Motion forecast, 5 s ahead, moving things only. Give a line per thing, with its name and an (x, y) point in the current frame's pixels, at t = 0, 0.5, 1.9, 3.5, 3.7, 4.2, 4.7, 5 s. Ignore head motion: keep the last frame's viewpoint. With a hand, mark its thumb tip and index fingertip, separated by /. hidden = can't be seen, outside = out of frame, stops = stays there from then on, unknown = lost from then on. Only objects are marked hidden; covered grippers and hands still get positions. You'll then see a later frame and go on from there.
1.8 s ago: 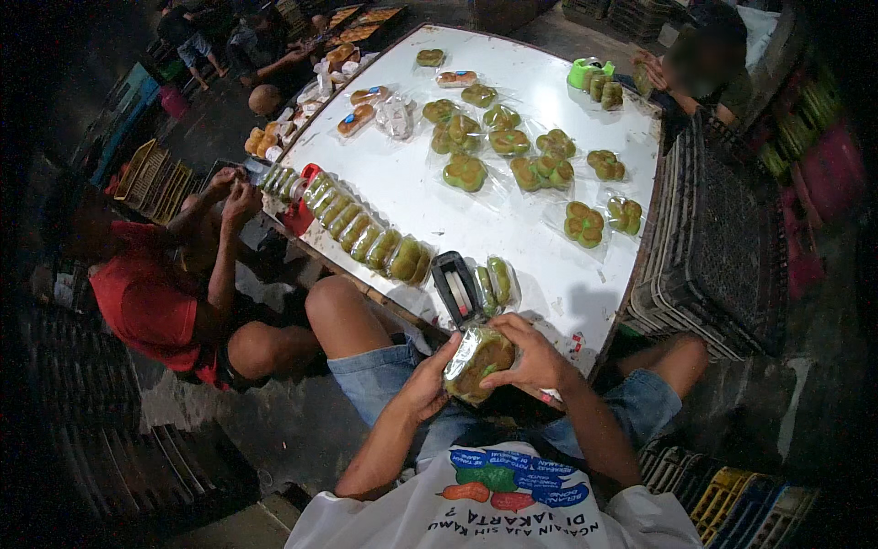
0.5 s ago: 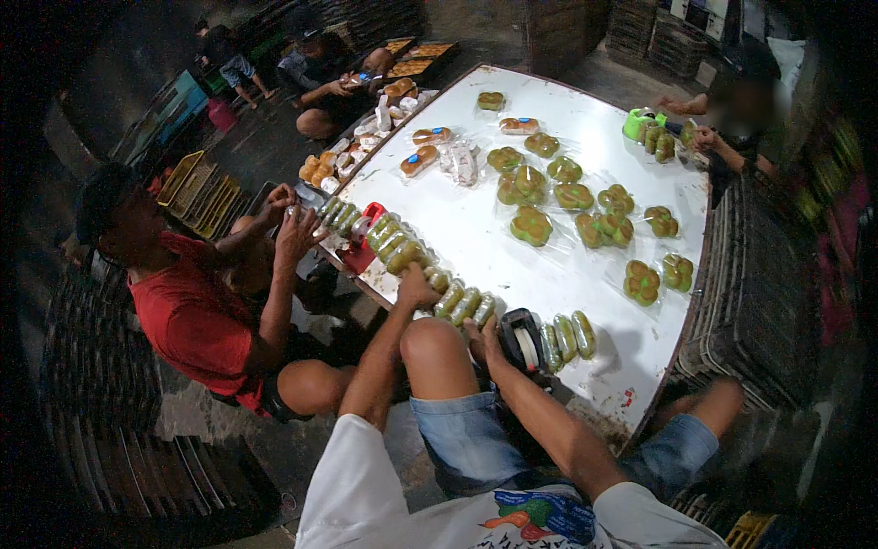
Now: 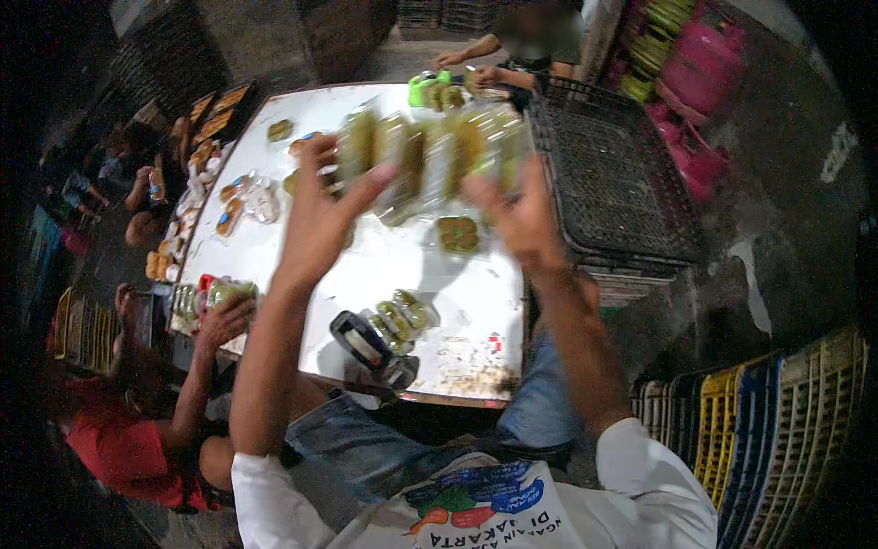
bunch of wrapped green bun packs: (428, 162) (596, 221) stops
wrapped green bun pack: (457, 235) (457, 235) (439, 406) (423, 414) (426, 404) (417, 419) (381, 401) (365, 399)
left hand: (389, 170)/(343, 142) (589, 216)/(568, 211) (411, 406)/(426, 388) (416, 389)/(410, 388) (410, 388)/(409, 388) (389, 391)/(388, 400) (363, 397)/(363, 383) (351, 392)/(349, 378)
right hand: (467, 185)/(501, 147) (614, 226)/(629, 216) (411, 380)/(413, 378) (421, 363)/(409, 334) (414, 362)/(416, 357) (405, 409)/(406, 403) (387, 356)/(399, 365) (402, 388)/(412, 388)

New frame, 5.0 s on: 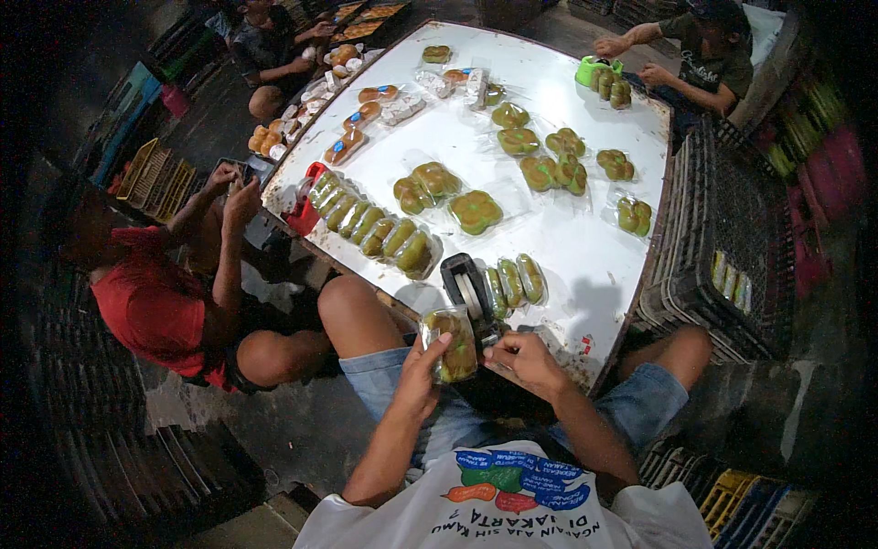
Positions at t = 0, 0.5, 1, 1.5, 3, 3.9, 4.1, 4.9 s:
wrapped green bun pack: (449, 346) (482, 358) (470, 342) (440, 337) (553, 275) stops
left hand: (448, 337)/(447, 320) (497, 377)/(494, 337) (483, 363)/(476, 323) (458, 355)/(442, 316) (491, 332)/(489, 317) (337, 239)/(331, 225) (352, 219)/(333, 202) (363, 212)/(344, 211)
right hand: (488, 350)/(496, 354) (495, 359)/(525, 355) (532, 336)/(527, 349) (481, 322)/(496, 319) (531, 326)/(550, 306) (519, 297)/(506, 290) (426, 279)/(426, 274) (382, 247)/(428, 217)

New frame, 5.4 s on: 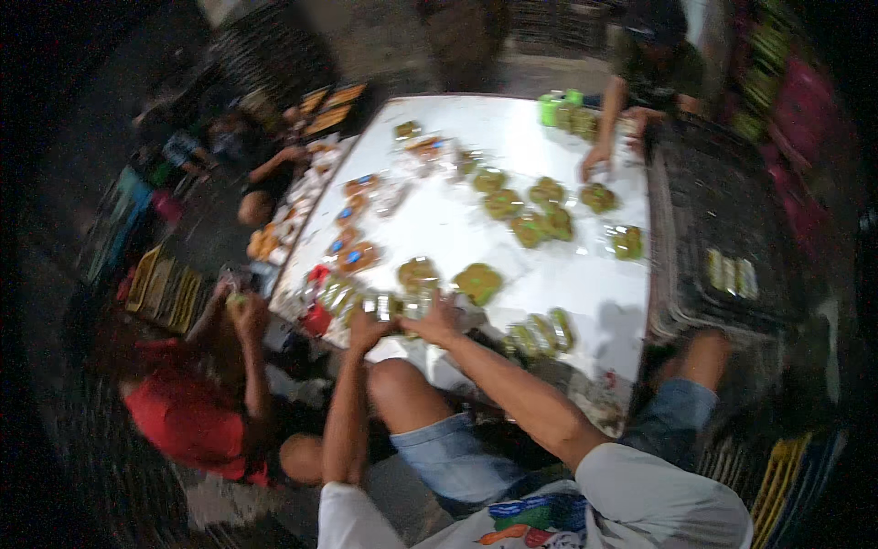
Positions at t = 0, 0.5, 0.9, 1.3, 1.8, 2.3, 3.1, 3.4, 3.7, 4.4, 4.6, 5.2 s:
bunch of wrapped green bun packs: (399, 306) (714, 171) (772, 246) (742, 270) (736, 270) (744, 271) (756, 274) stops
wrapped green bun pack: (476, 284) (476, 284) (476, 284) (476, 284) (476, 284) (476, 284) (456, 291) (503, 274) (571, 421) (546, 433) (536, 438) (535, 440)
left hand: (403, 321)/(370, 298) (681, 178)/(614, 140) (765, 247)/(741, 234) (671, 301)/(664, 296) (539, 394)/(537, 379) (486, 420)/(482, 397) (467, 309)/(440, 278) (504, 283)/(509, 268) (575, 428)/(575, 399) (510, 396)/(532, 389) (496, 398)/(521, 387) (546, 424)/(535, 405)
right hand: (399, 323)/(436, 286) (689, 197)/(727, 146) (765, 254)/(775, 211) (746, 282)/(756, 256) (715, 242)/(718, 238) (685, 217)/(687, 238) (595, 401)/(593, 382) (604, 353)/(599, 340) (562, 390)/(567, 342) (564, 391)/(568, 395) (564, 378)/(572, 360) (563, 401)/(540, 386)

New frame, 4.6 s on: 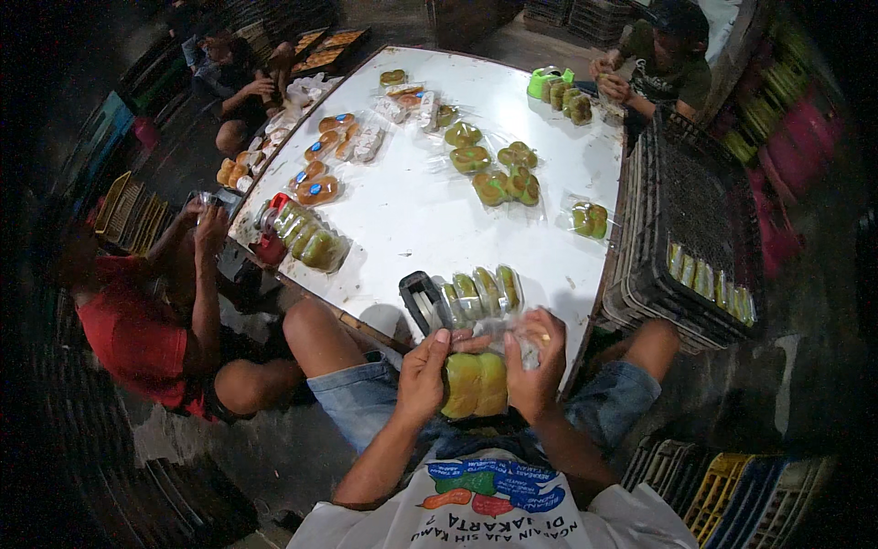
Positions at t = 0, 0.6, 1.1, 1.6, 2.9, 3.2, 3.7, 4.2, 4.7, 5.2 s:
wrapped green bun pack: (475, 383) (473, 385) (471, 396) (445, 391) (456, 375) (523, 260) (507, 283) (521, 279) stops
wrapped green bun pack: (492, 188) (492, 188) (492, 188) (492, 188) (492, 188) (492, 188) (482, 186) (467, 311) (463, 336) (483, 398)
left hand: (443, 333)/(471, 330) (487, 372)/(481, 351) (464, 354)/(463, 357) (443, 364)/(433, 356) (433, 345)/(459, 354) (436, 259)/(445, 260) (510, 193)/(503, 204) (474, 301)/(469, 281) (473, 339)/(473, 323) (470, 384)/(490, 371)
right hand: (516, 329)/(527, 314) (509, 348)/(489, 330) (479, 363)/(482, 357) (453, 395)/(449, 367) (463, 387)/(460, 334) (515, 279)/(537, 265) (501, 291)/(533, 275) (485, 328)/(501, 291) (463, 376)/(499, 338) (502, 337)/(502, 336)

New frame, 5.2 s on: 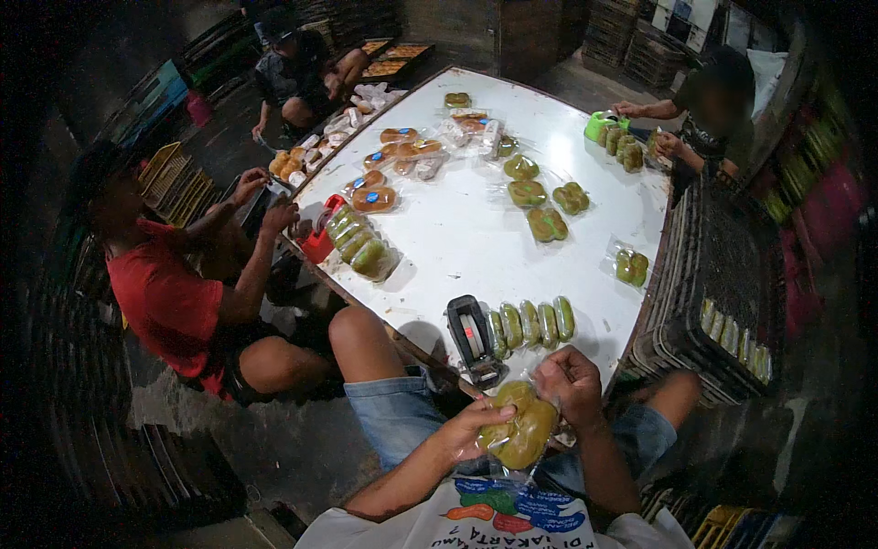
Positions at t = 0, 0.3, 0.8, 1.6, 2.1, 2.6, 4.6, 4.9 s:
wrapped green bun pack: (517, 424) (515, 421) (499, 425) (504, 393) (512, 398) (506, 407) (477, 379) (492, 394)
left hand: (508, 409)/(527, 400) (525, 429)/(527, 400) (498, 411)/(508, 400) (476, 342)/(496, 349) (505, 366)/(514, 349) (520, 393)/(514, 384) (484, 400)/(478, 365) (486, 385)/(493, 377)
right hand: (544, 369)/(543, 368) (545, 375)/(547, 350) (511, 390)/(523, 394) (546, 361)/(534, 370) (524, 381)/(517, 361) (545, 378)/(538, 355) (492, 394)/(505, 399) (502, 401)/(522, 373)

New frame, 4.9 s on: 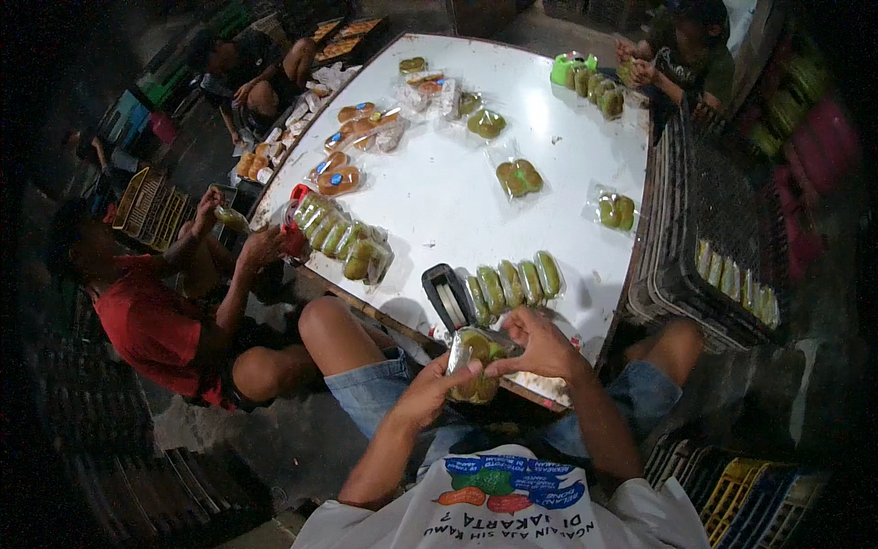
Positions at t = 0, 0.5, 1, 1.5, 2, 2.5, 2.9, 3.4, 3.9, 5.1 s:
wrapped green bun pack: (476, 364) (573, 259) (559, 267) stops
wrapped green bun pack: (519, 177) (519, 177) (516, 173) (517, 326) (500, 384) (487, 384) (483, 373) (496, 377) (499, 382) (446, 354)
left hand: (467, 355)/(477, 345) (526, 247)/(513, 241) (508, 183)/(503, 182) (512, 333)/(494, 304) (502, 394)/(506, 368) (498, 376)/(502, 357) (459, 325)/(488, 323) (482, 350)/(469, 320) (499, 362)/(493, 359) (433, 350)/(437, 337)
right hand: (488, 370)/(507, 337) (558, 269)/(584, 254) (542, 271)/(565, 263) (526, 315)/(523, 295) (511, 343)/(523, 336) (515, 345)/(515, 342) (527, 328)/(541, 306) (516, 347)/(493, 340) (508, 336)/(513, 331) (463, 325)/(473, 332)

